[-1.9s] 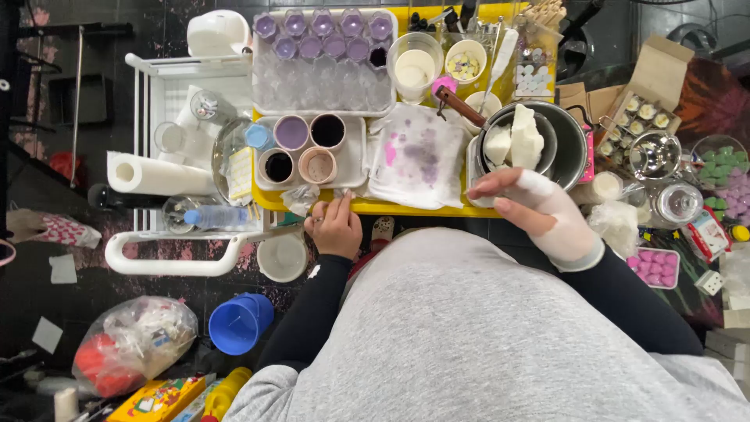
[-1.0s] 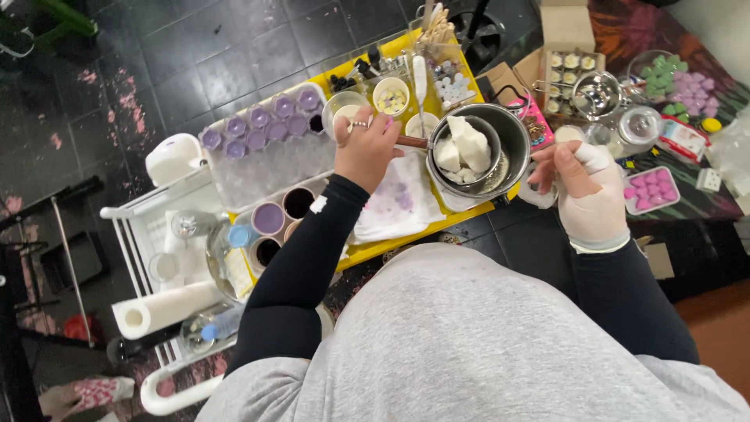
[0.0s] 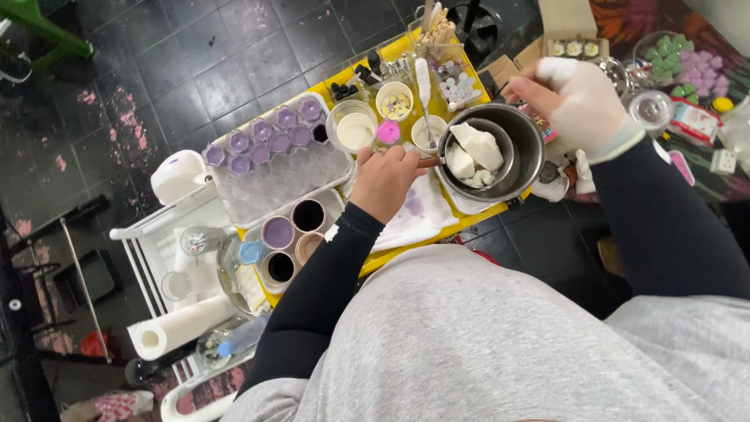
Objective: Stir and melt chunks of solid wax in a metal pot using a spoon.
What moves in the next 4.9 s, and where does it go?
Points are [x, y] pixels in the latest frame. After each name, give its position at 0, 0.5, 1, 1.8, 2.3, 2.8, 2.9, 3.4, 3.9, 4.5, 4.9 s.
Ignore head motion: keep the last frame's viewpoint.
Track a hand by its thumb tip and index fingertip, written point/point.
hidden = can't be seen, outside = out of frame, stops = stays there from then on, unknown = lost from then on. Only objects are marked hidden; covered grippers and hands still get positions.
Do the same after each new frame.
metal spoon with white handle: [424, 101] [455, 92] [467, 96] [474, 90] [544, 109] [591, 192] [586, 188] [577, 179] [571, 181] [577, 208] [576, 209]
small metal pot with wooden handle: [477, 155] [487, 169] [488, 173] [483, 177] [486, 179] [503, 187] stops
white wax chunks: [473, 151] [484, 165] [485, 169] [480, 172] [484, 174] [498, 183] [501, 178] [503, 179] stops
left hand: [424, 171]/[413, 167] [428, 176]/[421, 171] [429, 179]/[423, 171] [425, 183]/[422, 177] [429, 187]/[428, 177] [451, 194]/[438, 189] [451, 191]/[436, 187] [452, 190]/[442, 184] [453, 190]/[443, 185] [452, 188]/[440, 184] [458, 189]/[438, 189]
right hand: [517, 84]/[512, 91] [462, 89]/[457, 81] [476, 99]/[466, 83] [482, 80]/[475, 58] [569, 120]/[587, 110] [604, 202]/[615, 195] [595, 200]/[605, 198] [577, 184]/[586, 183] [570, 185]/[579, 181] [570, 225]/[582, 218] [558, 233]/[579, 224]

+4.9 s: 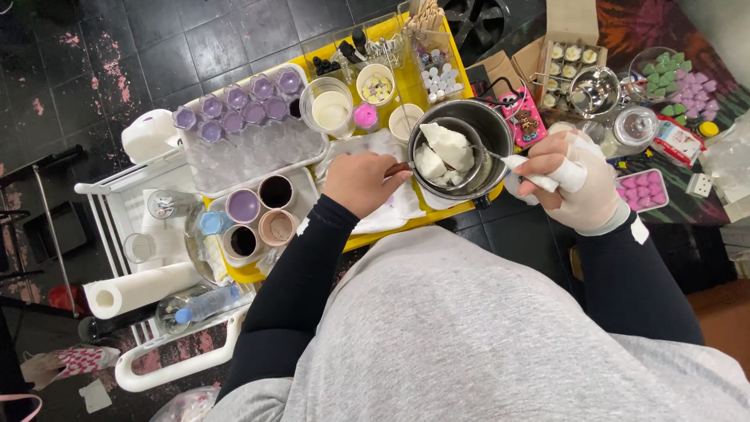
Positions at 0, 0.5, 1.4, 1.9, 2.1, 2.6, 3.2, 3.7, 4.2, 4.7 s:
metal spoon with white handle: [506, 161] [505, 162] [494, 153] [496, 171] [504, 162] [466, 183] [479, 144] [502, 157] [508, 138] [506, 123]
right hand: [510, 187]/[525, 172] [512, 197]/[524, 176] [492, 174]/[505, 161] [488, 192]/[502, 181] [506, 184]/[522, 174] [476, 209]/[480, 193] [491, 164]/[493, 152] [502, 187]/[517, 171] [521, 148]/[533, 144] [549, 105]/[543, 113]

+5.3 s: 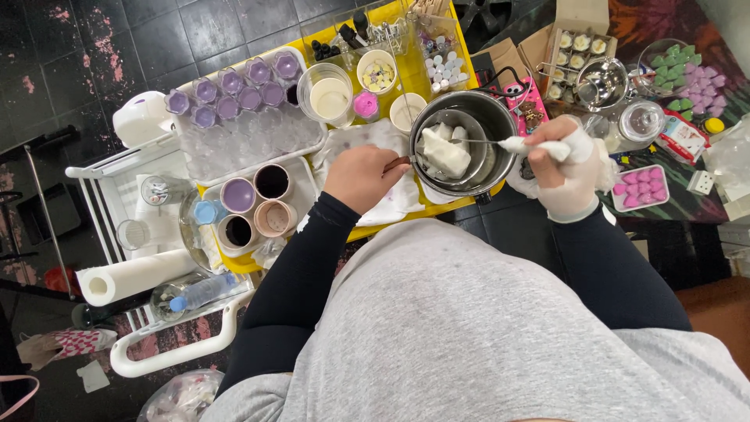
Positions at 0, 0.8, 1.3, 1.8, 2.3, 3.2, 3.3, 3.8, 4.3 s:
metal spoon with white handle: [500, 143] [507, 158] [516, 136] [491, 114] [502, 111] [495, 115] [493, 110] [518, 149] [503, 148]
right hand: [529, 153]/[535, 149] [519, 168]/[533, 164] [545, 140]/[549, 138] [531, 96]/[524, 104] [553, 80]/[534, 94] [533, 103]/[533, 103] [530, 101]/[530, 101] [535, 136]/[542, 149] [519, 143]/[521, 154]

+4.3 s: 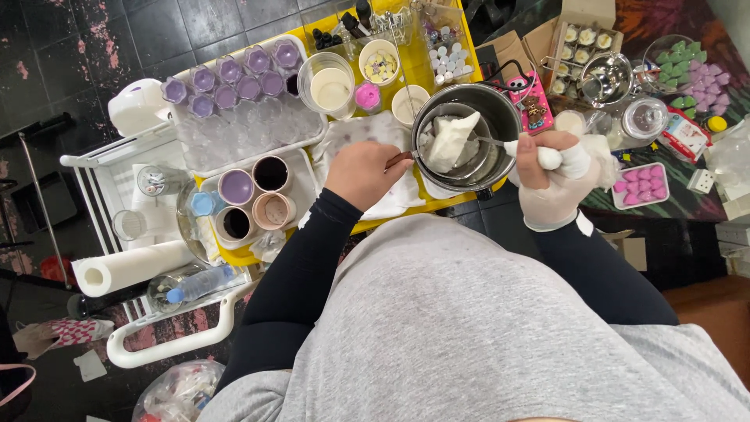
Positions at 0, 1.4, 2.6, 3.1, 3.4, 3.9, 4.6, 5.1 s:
metal spoon with white handle: [507, 145] [491, 150] [489, 154] [497, 142] [511, 134] [497, 144] [450, 151] [469, 113]
right hand: [524, 141]/[526, 152] [484, 152]/[499, 153] [472, 159]/[490, 151] [505, 148]/[521, 148] [530, 130]/[541, 142] [484, 143]/[504, 144] [447, 166]/[456, 151] [449, 117]/[457, 110]

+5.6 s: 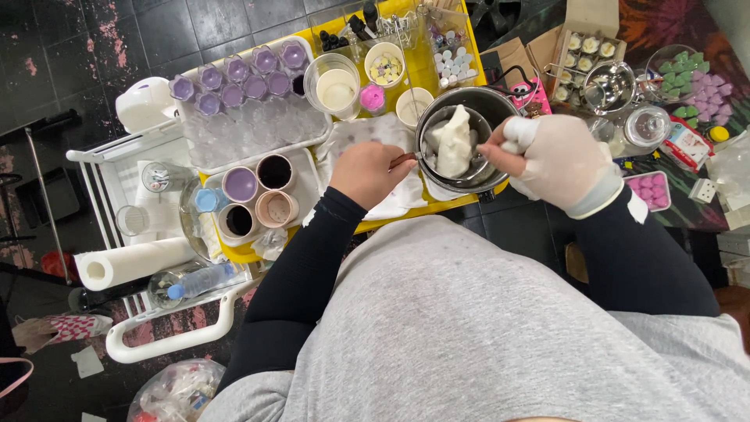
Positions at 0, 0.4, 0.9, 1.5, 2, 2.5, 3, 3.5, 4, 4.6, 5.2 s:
metal spoon with white handle: [497, 148] [450, 152] [483, 108] [467, 156] [463, 114] [493, 139] [442, 136] [492, 111] [490, 152] [467, 117] [483, 154]
right hand: [482, 152]/[495, 152] [433, 165]/[444, 158] [468, 104]/[483, 99] [452, 168]/[460, 159] [457, 106]/[467, 99] [483, 140]/[496, 143] [441, 130]/[449, 126] [489, 100]/[499, 97] [477, 152]/[487, 154] [461, 110]/[467, 106] [470, 156]/[480, 153]

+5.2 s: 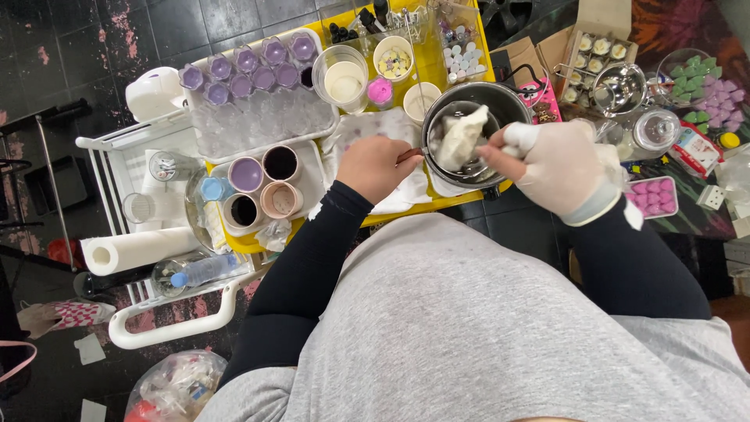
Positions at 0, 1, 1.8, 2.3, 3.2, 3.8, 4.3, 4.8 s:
metal spoon with white handle: [492, 151] [500, 150] [502, 115] [472, 160] [487, 162] [482, 125] [491, 116] [494, 120]
right hand: [479, 152]/[489, 151] [493, 147]/[505, 151] [495, 107]/[506, 106] [457, 167]/[463, 161] [475, 174]/[481, 167] [484, 138]/[501, 117] [491, 129]/[509, 115] [493, 131]/[513, 123]

